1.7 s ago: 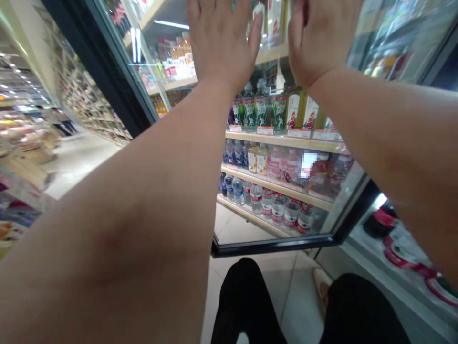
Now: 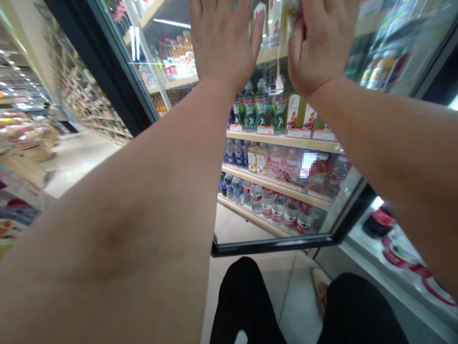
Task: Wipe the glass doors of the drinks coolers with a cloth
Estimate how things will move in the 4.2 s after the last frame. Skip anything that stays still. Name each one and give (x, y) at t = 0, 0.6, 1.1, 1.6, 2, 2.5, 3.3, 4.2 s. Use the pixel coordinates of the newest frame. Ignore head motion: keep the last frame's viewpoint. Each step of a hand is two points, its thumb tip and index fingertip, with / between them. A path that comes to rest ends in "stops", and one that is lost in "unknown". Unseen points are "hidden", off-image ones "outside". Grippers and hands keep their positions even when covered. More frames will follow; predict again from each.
small crumpled pale cloth: (294, 10) (303, 7) (291, 15) (281, 26) outside outside outside outside
left hand: (246, 34)/outside (245, 33)/outside (250, 31)/outside (257, 20)/outside (263, 17)/outside (260, 21)/outside (266, 19)/outside (267, 23)/outside
right hand: (305, 24)/outside (309, 21)/outside (296, 32)/outside (291, 43)/outside outside outside outside outside

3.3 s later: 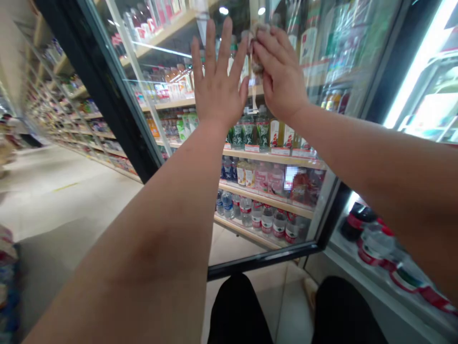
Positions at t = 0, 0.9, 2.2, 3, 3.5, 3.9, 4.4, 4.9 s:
small crumpled pale cloth: (258, 48) (269, 37) (274, 22) outside (252, 37) (252, 62) (268, 51) (270, 2)
left hand: (250, 83)/(253, 36) (251, 85)/(258, 37) (252, 80)/(243, 30) (241, 81)/(237, 38) (241, 82)/(237, 39) (240, 82)/(236, 38) (241, 81)/(240, 32) (242, 80)/(242, 28)
right hand: (267, 70)/(254, 47) (277, 62)/(265, 35) (275, 43)/(270, 9) (270, 24)/outside (263, 64)/(244, 31) (265, 82)/(247, 52) (279, 73)/(260, 46) (272, 53)/(253, 10)

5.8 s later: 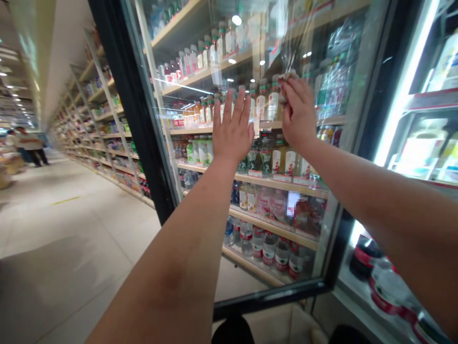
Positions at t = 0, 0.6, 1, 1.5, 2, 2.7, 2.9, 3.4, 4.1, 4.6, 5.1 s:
small crumpled pale cloth: (286, 86) (278, 100) (278, 98) (322, 89) (290, 94) (275, 83) (266, 103) (265, 92) (305, 97) (259, 93) (263, 78)
left hand: (251, 125)/(253, 95) (251, 126)/(252, 96) (251, 126)/(252, 97) (253, 137)/(253, 97) (253, 128)/(251, 96) stops
right hand: (283, 109)/(274, 88) (280, 117)/(271, 97) (281, 114)/(272, 95) (319, 106)/(319, 87) (292, 113)/(287, 88) (276, 109)/(264, 88) (268, 121)/(256, 101) (269, 113)/(258, 93) (305, 107)/(304, 86) (267, 114)/(253, 96) (269, 102)/(258, 81)

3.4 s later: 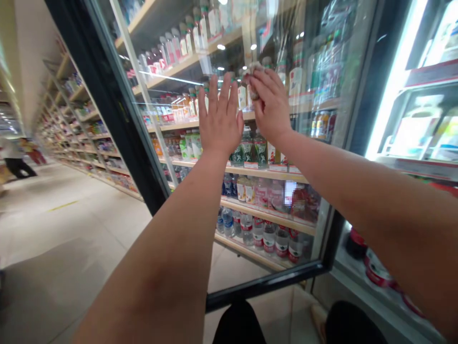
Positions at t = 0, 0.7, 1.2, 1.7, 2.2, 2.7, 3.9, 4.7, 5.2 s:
small crumpled pale cloth: (253, 76) (296, 79) (246, 78) (249, 60) (270, 76) (296, 85) (282, 88) (283, 55) (255, 130)
left hand: (242, 112)/(240, 79) (243, 113)/(241, 78) (242, 113)/(241, 79) (242, 113)/(240, 80) (243, 114)/(240, 80) (244, 112)/(237, 80) (242, 115)/(239, 81) (240, 118)/(241, 83) (240, 122)/(238, 87)
right hand: (259, 99)/(245, 78) (296, 91)/(294, 68) (256, 101)/(240, 81) (257, 87)/(244, 63) (273, 94)/(263, 73) (299, 101)/(295, 79) (288, 102)/(281, 80) (281, 69)/(278, 49) (265, 141)/(250, 128)

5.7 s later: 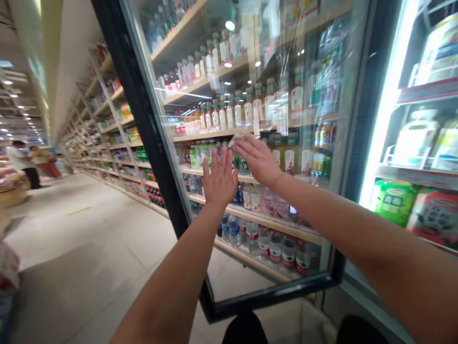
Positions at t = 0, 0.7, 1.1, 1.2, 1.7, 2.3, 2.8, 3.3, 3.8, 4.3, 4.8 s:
small crumpled pale cloth: (237, 143) (256, 138) (256, 139) (253, 154) (256, 156) (257, 155) (258, 166) (268, 151) (248, 146) (225, 139) (218, 151)
left hand: (234, 172)/(230, 151) (234, 172)/(229, 151) (235, 171)/(229, 150) (235, 171)/(230, 150) (235, 171)/(229, 150) (243, 176)/(246, 158) (265, 180)/(262, 171) (270, 168)/(275, 148) (253, 169)/(260, 152) (238, 166)/(243, 147) (221, 175)/(233, 158)
right hand: (250, 150)/(235, 139) (261, 159)/(248, 146) (263, 160)/(249, 145) (261, 167)/(247, 155) (264, 166)/(250, 156) (263, 168)/(258, 147) (273, 140)/(275, 119) (274, 144)/(277, 124) unknown

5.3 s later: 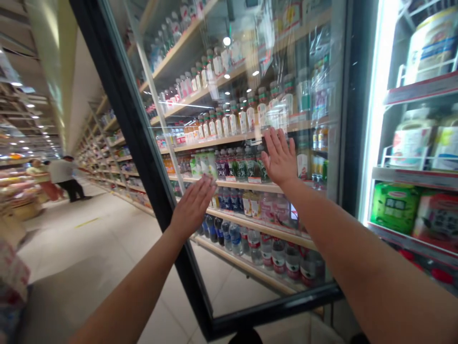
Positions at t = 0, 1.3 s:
small crumpled pale cloth: (208, 183) (243, 152)
left hand: (200, 193)/(212, 178) (233, 164)/(249, 151)

